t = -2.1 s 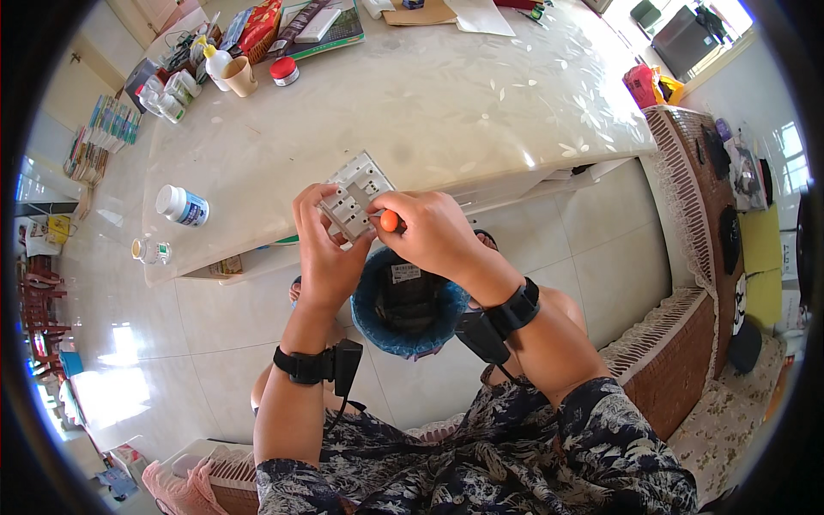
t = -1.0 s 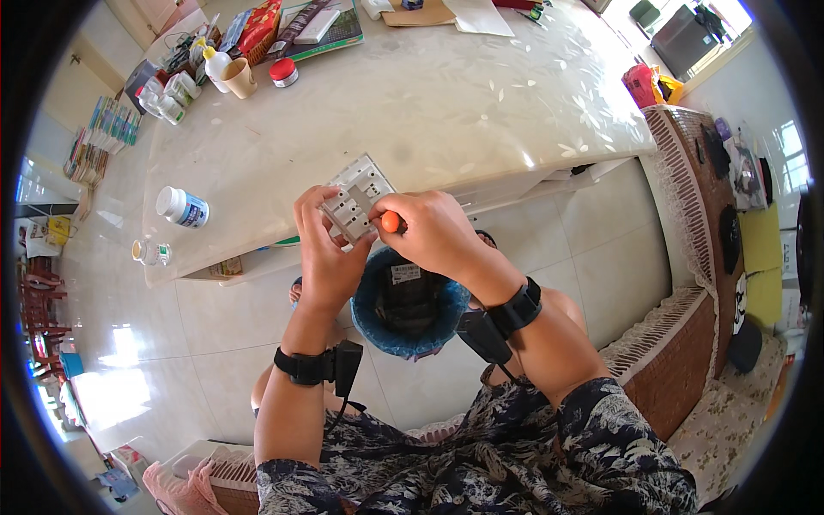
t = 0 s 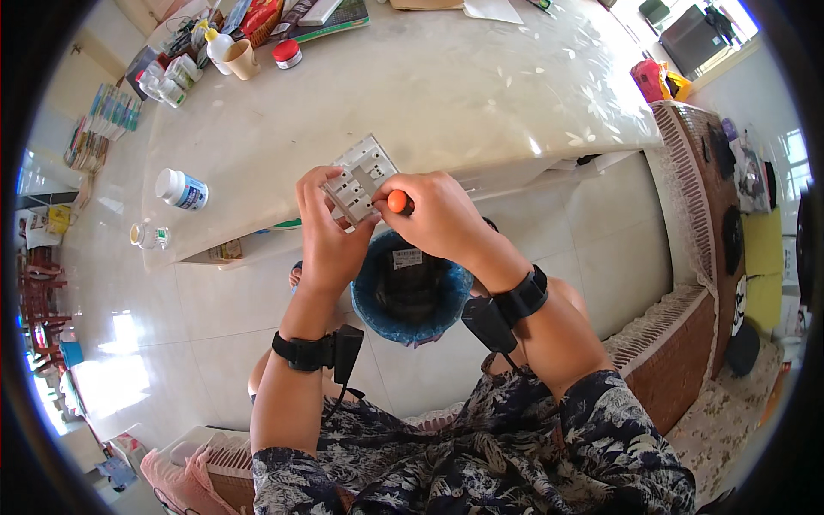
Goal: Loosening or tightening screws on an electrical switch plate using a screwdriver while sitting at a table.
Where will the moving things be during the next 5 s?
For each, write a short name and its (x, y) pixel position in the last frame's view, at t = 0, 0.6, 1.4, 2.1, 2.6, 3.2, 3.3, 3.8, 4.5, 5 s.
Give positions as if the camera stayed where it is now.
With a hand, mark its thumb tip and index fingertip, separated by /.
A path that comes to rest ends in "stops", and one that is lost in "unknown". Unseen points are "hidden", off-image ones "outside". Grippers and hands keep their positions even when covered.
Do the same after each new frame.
white square switch plate: (360, 179) (362, 179) (358, 179) (252, 183) (257, 182) (316, 174) (321, 179) (355, 188) (349, 184) (349, 184)
black and orange screwdriver: (415, 205) (418, 207) (412, 207) (377, 133) (407, 128) (444, 168) (451, 163) (437, 140) (429, 146) (430, 145)
left hand: (375, 214)/(339, 169) (376, 217)/(343, 171) (372, 214)/(335, 170) (275, 201)/(221, 183) (279, 204)/(229, 185) (327, 211)/(287, 165) (329, 214)/(291, 165) (360, 236)/(331, 177) (358, 230)/(323, 171) (357, 229)/(325, 171)
right hand: (386, 214)/(386, 201) (383, 215)/(387, 202) (380, 213)/(382, 196) (362, 135)/(367, 136) (371, 119)/(378, 117) (471, 104)/(458, 107) (492, 103)/(474, 102) (502, 99)/(493, 97) (490, 101)/(484, 98) (494, 101)/(485, 98)

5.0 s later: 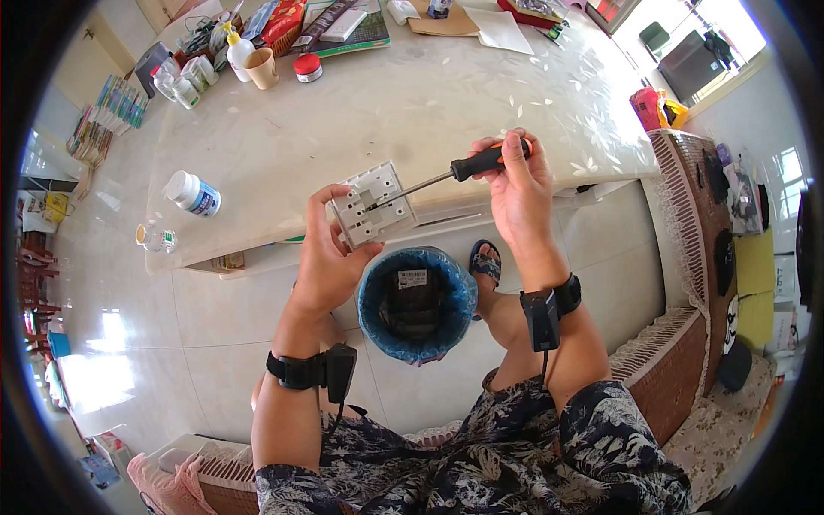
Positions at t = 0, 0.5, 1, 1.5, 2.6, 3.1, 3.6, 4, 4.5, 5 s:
white square switch plate: (371, 205) (363, 202) (357, 202) (328, 209) (355, 206) stops
black and orange screwdriver: (453, 173) (444, 173) (439, 175) (404, 179) (437, 180) stops
left hand: (376, 249)/(348, 190) (367, 243)/(338, 189) (363, 242)/(334, 190) (325, 247)/(297, 192) (365, 245)/(333, 192) stops
right hand: (515, 135)/(506, 132) (500, 139)/(486, 145) (499, 134)/(483, 140) (442, 144)/(440, 154) (479, 147)/(477, 155) (482, 153)/(482, 157) (486, 144)/(484, 154) (482, 139)/(480, 151) (487, 139)/(484, 156) (486, 145)/(478, 154)

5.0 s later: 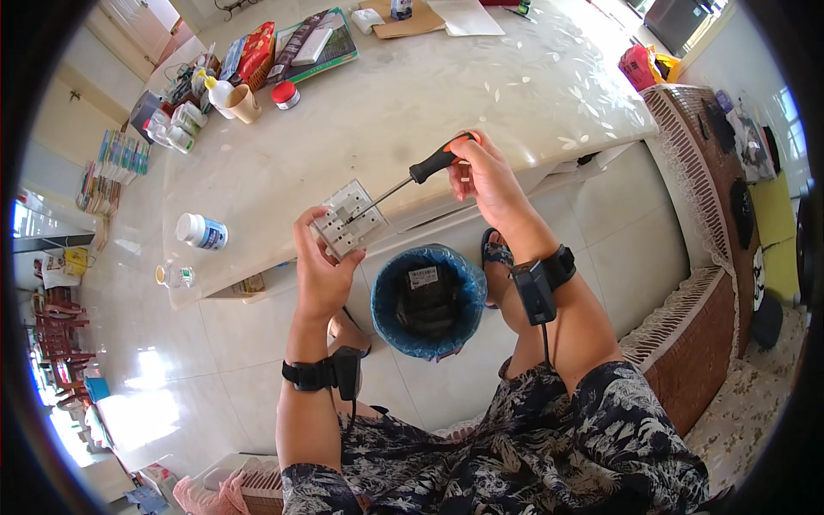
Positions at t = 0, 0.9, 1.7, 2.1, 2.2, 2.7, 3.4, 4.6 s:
black and orange screwdriver: (413, 176) (416, 177) (419, 179) (418, 179) (418, 181) (419, 180) (416, 176) (480, 184)
right hand: (454, 138)/(450, 148) (459, 127)/(456, 143) (453, 134)/(457, 146) (453, 139)/(457, 151) (455, 138)/(456, 152) (454, 139)/(452, 150) (448, 139)/(455, 155) (485, 116)/(481, 134)

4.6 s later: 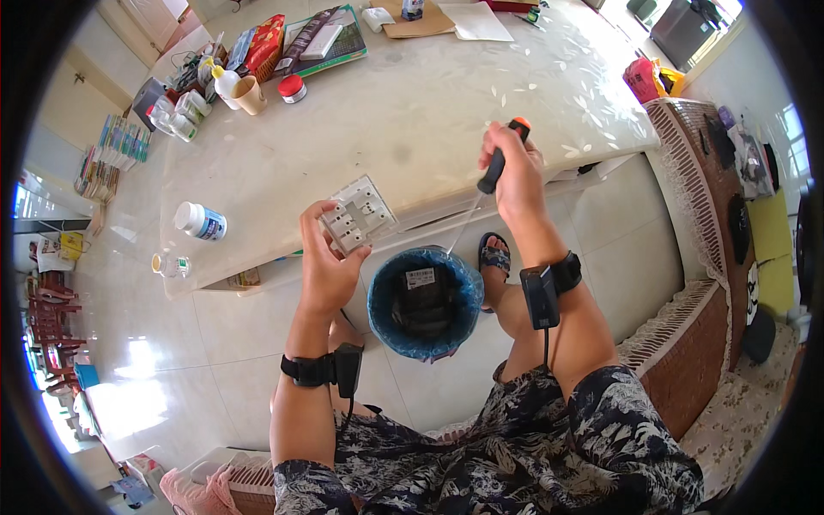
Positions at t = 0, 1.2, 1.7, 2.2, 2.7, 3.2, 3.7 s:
white square switch plate: (357, 215) (375, 222) (380, 223) (375, 219) (351, 207) (326, 212) (376, 202)
black and orange screwdriver: (485, 187) (402, 223) (406, 222) (412, 211) (451, 140) (462, 166) (439, 222)
left hand: (363, 247)/(333, 203) (381, 252)/(363, 206) (386, 253)/(367, 206) (381, 250)/(361, 203) (356, 240)/(326, 195) (329, 242)/(293, 204) (384, 242)/(346, 190)
right hand: (495, 119)/(489, 136) (392, 230)/(390, 223) (394, 230)/(393, 219) (400, 217)/(398, 205) (432, 145)/(445, 149) (426, 141)/(435, 148) (393, 191)/(403, 204)

